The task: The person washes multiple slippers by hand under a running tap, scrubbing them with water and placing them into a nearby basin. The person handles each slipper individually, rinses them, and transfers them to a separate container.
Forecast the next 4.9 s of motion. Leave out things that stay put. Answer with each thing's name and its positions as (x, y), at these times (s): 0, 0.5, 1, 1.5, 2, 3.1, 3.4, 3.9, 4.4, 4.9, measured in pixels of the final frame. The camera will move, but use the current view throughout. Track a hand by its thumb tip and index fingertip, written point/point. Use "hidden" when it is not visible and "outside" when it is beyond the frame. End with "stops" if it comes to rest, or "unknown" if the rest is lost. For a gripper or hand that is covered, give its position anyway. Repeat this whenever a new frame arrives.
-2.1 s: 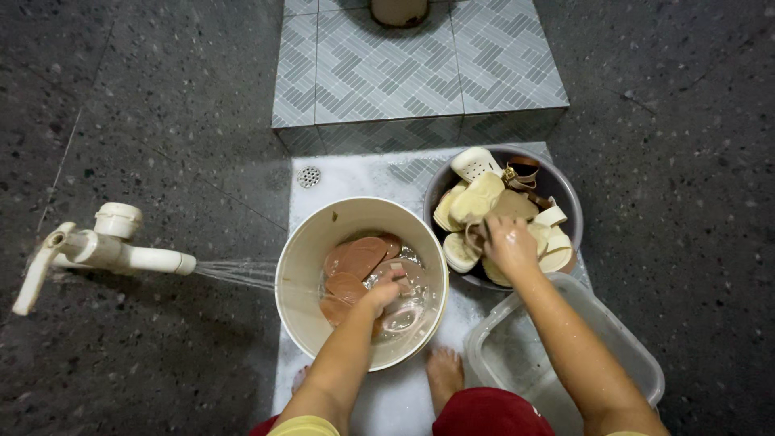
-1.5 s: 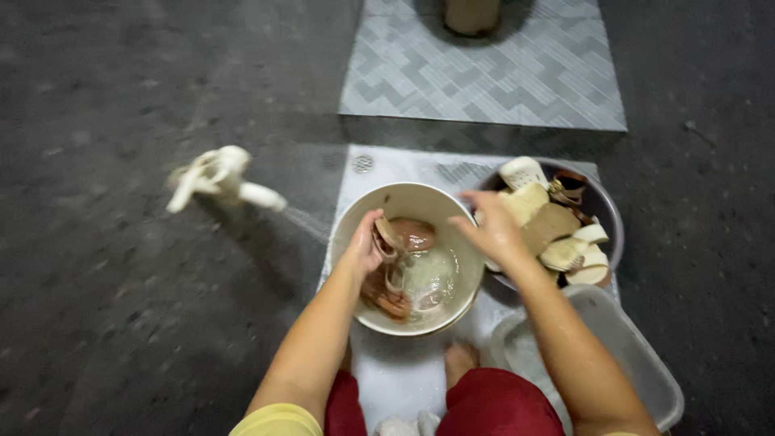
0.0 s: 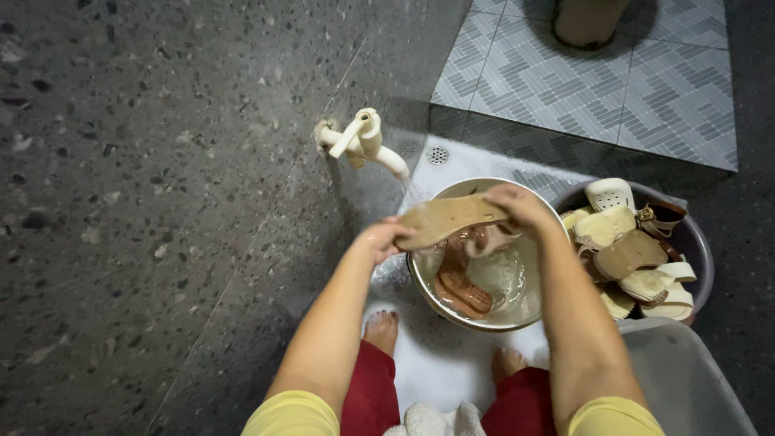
tan strappy sandal: (451, 219) (427, 209) (414, 218) (663, 201) (625, 233) (614, 230) stops
large reddish-brown slipper: (494, 231) (494, 231) (494, 231) (494, 231) (494, 231) (464, 226) (453, 222) (429, 236) (423, 238) (441, 219)
large reddish-brown slipper: (454, 260) (454, 260) (454, 260) (454, 260) hidden (449, 248) (458, 249) (432, 254) stops
left hand: (408, 224)/(414, 218) (412, 207)/(429, 215) (407, 215)/(415, 213) (479, 214)/(485, 211) (488, 233)/(490, 226) (436, 231)/(436, 225) (451, 234)/(424, 200) (422, 235)/(416, 220) (411, 237)/(402, 233) (419, 221)/(414, 217)
right hand: (487, 195)/(488, 196) (434, 205)/(426, 180) (408, 213)/(418, 205) (703, 210)/(718, 201) (602, 226)/(615, 236) (462, 224)/(462, 226) (447, 235)/(447, 234) (417, 218)/(420, 196) (416, 213)/(415, 199) (460, 185)/(467, 177)

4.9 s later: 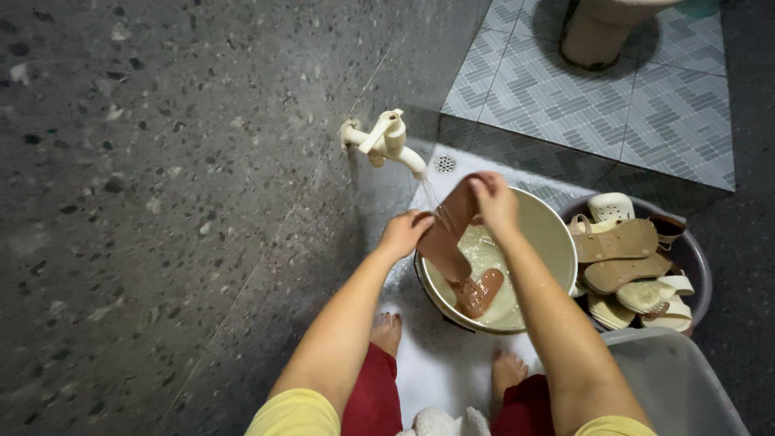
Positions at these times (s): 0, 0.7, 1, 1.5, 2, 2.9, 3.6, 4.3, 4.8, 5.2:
large reddish-brown slipper: (455, 216) (429, 203) (434, 210) (512, 220) (611, 211) (578, 214) (588, 204) stops
large reddish-brown slipper: (443, 251) (429, 231) (425, 237) (500, 251) (566, 236) (511, 231) (406, 222) (721, 255) (672, 244) (688, 251)
left hand: (431, 220)/(425, 216) (401, 203)/(392, 182) (411, 216)/(393, 193) (491, 221)/(481, 215) (535, 241)/(531, 226) (474, 229)/(473, 223) (378, 214)/(377, 218) (503, 251)/(508, 251) (481, 256)/(484, 252) (438, 226)/(445, 226)
right hand: (473, 186)/(479, 179) (480, 193)/(459, 201) (462, 199)/(459, 196) (538, 198)/(536, 195) (664, 202)/(666, 195) (567, 211)/(589, 181) (439, 224)/(435, 209) (739, 259)/(745, 239) (657, 265)/(686, 231) (493, 254)/(497, 241)

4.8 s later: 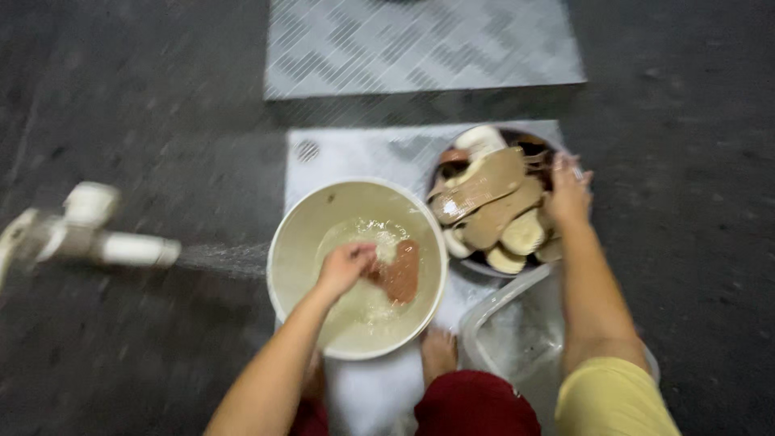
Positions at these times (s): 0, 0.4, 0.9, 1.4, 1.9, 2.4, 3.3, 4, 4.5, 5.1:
small brown slipper: (385, 276) (385, 276) (363, 295) (304, 235) (275, 260) (321, 229) (590, 196) (571, 189) stops
small brown slipper: (404, 269) (404, 269) (404, 269) (404, 269) (404, 269) (404, 269) (404, 269) (385, 260) (332, 253) (278, 245)
left hand: (369, 256)/(373, 248) (313, 238)/(324, 233) (292, 234)/(297, 225) (283, 246)/(280, 231) (263, 254)/(265, 248) (309, 231)/(313, 223) (380, 245)/(383, 235) (301, 241)/(306, 233) (291, 239)/(278, 226) (257, 240)/(253, 233)
right hand: (545, 196)/(560, 153) (378, 250)/(379, 234) (344, 287)/(333, 270) (300, 230)/(315, 188) (290, 232)/(290, 223) (321, 222)/(319, 190) (580, 211)/(604, 183) (389, 255)/(391, 244) (332, 258)/(331, 251) (308, 234)/(307, 230)

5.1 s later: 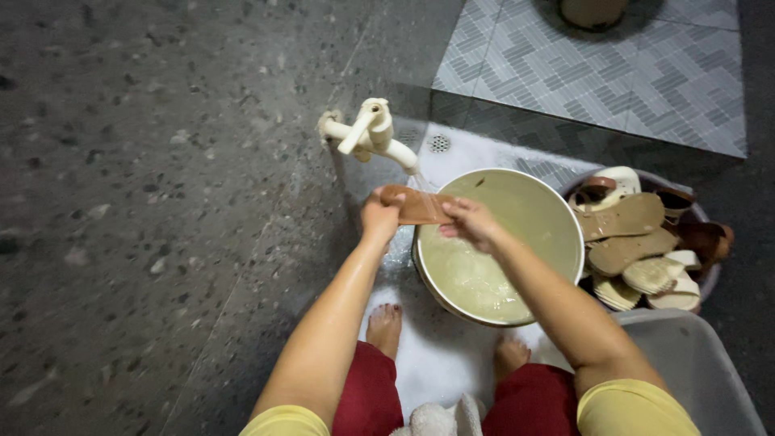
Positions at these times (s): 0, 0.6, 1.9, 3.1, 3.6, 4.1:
small brown slipper: (420, 207) (692, 214) (672, 247) stops
small pink slipper: hidden hidden hidden (456, 237) (643, 210) (629, 228)
left hand: (403, 198)/(399, 192) (471, 208)/(472, 207) (454, 249)/(456, 238) (456, 240)/(455, 229) (479, 243)/(481, 232) (437, 211)/(439, 205)
right hand: (446, 206)/(440, 205) (719, 205)/(726, 194) (477, 274)/(483, 269) (452, 259)/(449, 244) (628, 214)/(647, 217) (560, 209)/(576, 209)

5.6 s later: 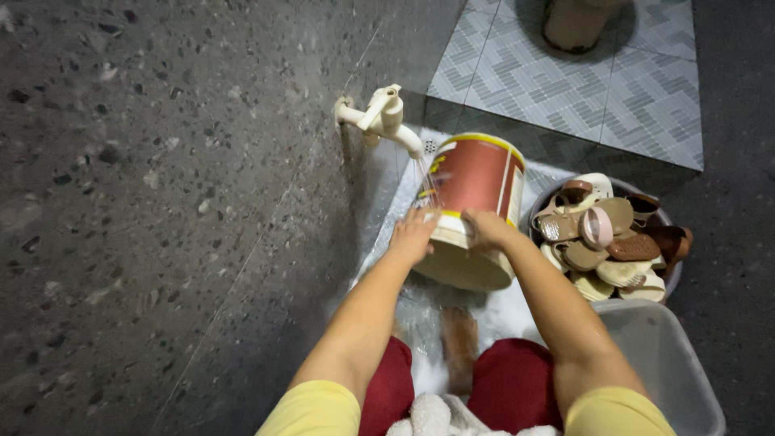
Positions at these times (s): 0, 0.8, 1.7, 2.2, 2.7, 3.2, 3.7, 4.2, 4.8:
cream paint bucket with red label: (470, 208) (464, 153) (428, 243) (429, 236) (429, 236) (429, 236) (429, 236) (429, 236) (438, 237)
white tap handle: (375, 110) (375, 110) (375, 110) (375, 110) (392, 103) (396, 115) (396, 115) (393, 119) (373, 110)
left hand: (428, 251)/(439, 211) (412, 236)/(417, 211) (394, 202)/(394, 187) (420, 201)/(424, 196) (428, 199)/(433, 198) (417, 199)/(426, 200) (439, 201)/(440, 202) (430, 194)/(433, 199) (379, 217)/(369, 204)
right hand: (468, 249)/(463, 217) (456, 242)/(447, 215) (493, 215)/(482, 209) (438, 196)/(436, 187) (402, 130)/(397, 117) (433, 194)/(423, 194) (416, 143)/(414, 101) (396, 145)/(375, 97) (475, 233)/(500, 218)

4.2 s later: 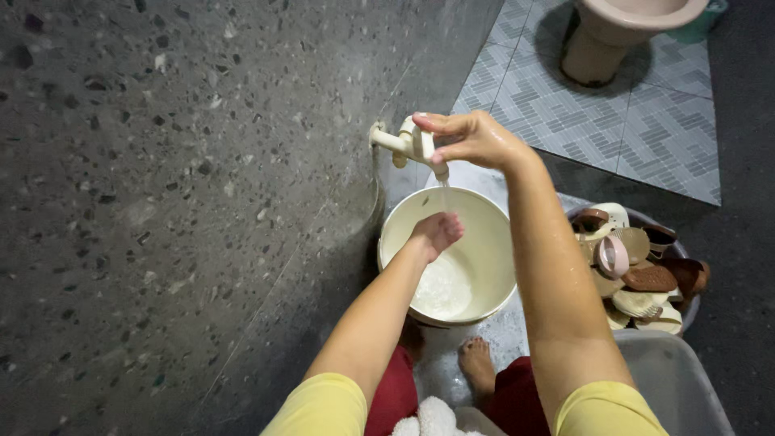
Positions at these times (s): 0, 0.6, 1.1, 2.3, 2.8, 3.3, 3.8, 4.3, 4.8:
cream paint bucket with red label: (448, 256) (454, 253) (463, 241) (545, 161) (511, 166) (526, 163) stops
clear plastic tub: (648, 388) (648, 388) (648, 388) (648, 388) (648, 388) (648, 388) (620, 389) (506, 302) (461, 275)
white tap handle: (425, 138) (409, 129) stops
left hand: (449, 211)/(451, 216) (397, 230)/(389, 217) (424, 221)/(420, 219) (434, 249)/(428, 239) (440, 256)/(437, 237) (437, 256)/(437, 238) (441, 264)/(448, 249) (442, 281)/(443, 259) (425, 269)/(416, 239)
right hand: (428, 162)/(412, 118) (490, 251)/(515, 239) (521, 214)/(526, 203) (501, 241)/(504, 208) (538, 166)/(553, 145) (557, 197)/(562, 197) (669, 378)/(709, 376) (557, 269)/(567, 265) (476, 216)/(482, 186)

